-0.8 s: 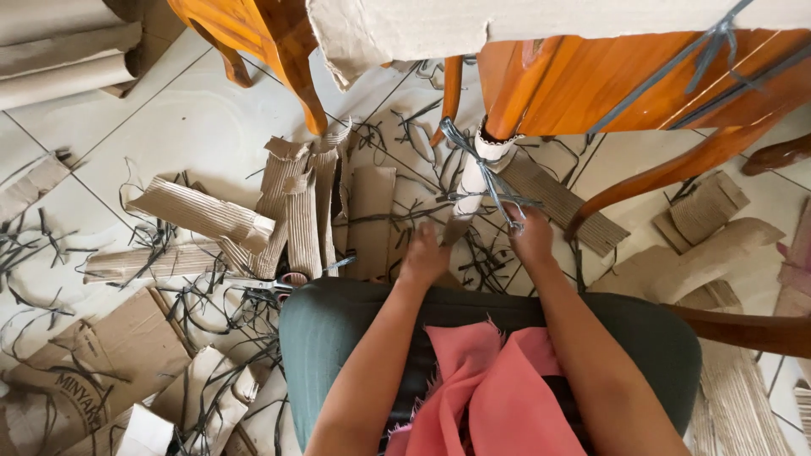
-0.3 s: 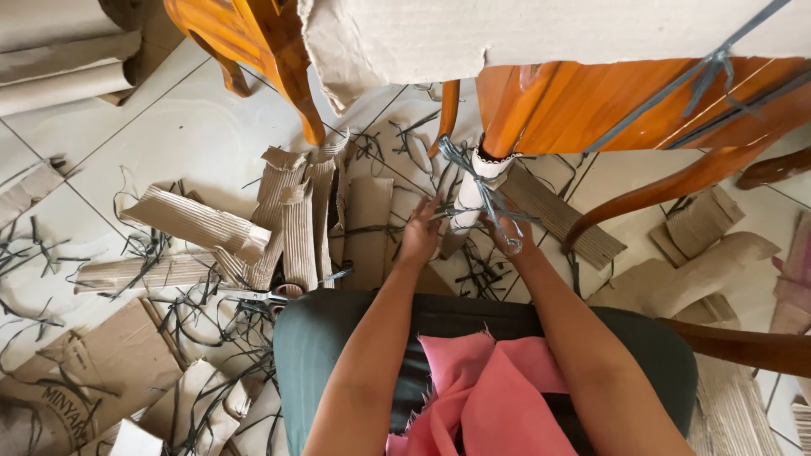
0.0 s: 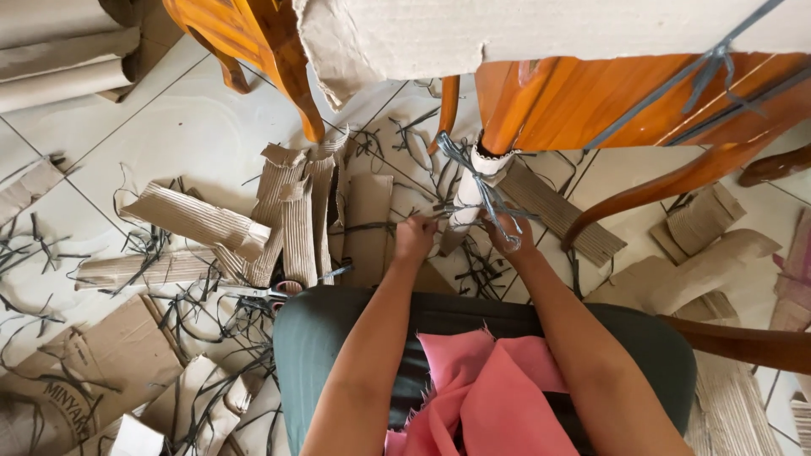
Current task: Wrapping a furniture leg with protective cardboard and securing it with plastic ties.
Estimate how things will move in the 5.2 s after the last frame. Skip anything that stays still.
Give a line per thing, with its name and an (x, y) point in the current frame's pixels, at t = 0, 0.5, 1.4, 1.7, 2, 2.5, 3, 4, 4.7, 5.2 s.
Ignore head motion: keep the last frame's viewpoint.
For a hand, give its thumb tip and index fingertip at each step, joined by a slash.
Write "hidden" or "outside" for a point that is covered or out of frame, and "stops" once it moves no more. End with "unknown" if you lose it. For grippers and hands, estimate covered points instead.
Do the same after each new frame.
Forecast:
dark gray plastic tie string: (446, 217) (458, 244) (449, 241) (447, 241) (447, 238) (447, 251) (451, 240) (462, 242) stops
left hand: (433, 225)/(434, 225) (446, 260)/(445, 266) (452, 248)/(450, 238) (446, 242)/(442, 231) (441, 241)/(441, 222) (445, 260)/(440, 233) (426, 250)/(431, 249) (459, 246)/(464, 242) (449, 241)/(452, 237) (455, 251)/(450, 237)
right hand: (500, 239)/(503, 216) (473, 260)/(470, 267) (456, 252)/(454, 248) (456, 255)/(446, 259) (451, 248)/(449, 255) (449, 258)/(446, 256) (474, 231)/(471, 231) (464, 252)/(464, 247) (465, 245)/(461, 241) (459, 237)/(458, 239)

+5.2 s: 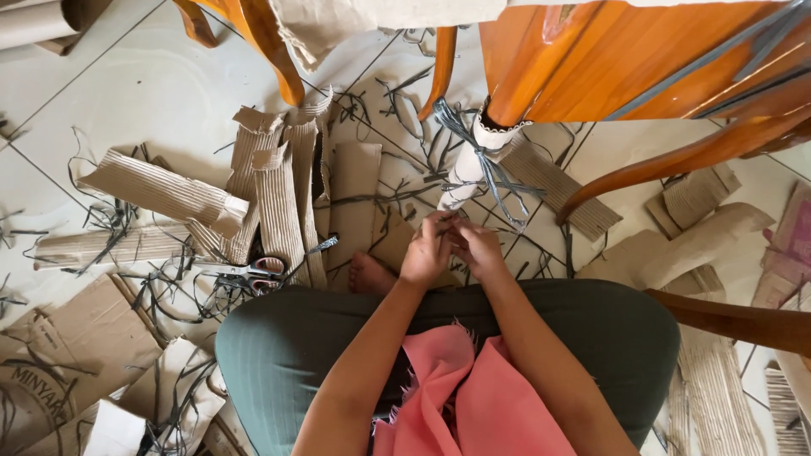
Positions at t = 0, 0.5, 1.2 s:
left hand: (451, 235)/(446, 220) (443, 230)/(434, 207) (445, 227)/(425, 214)

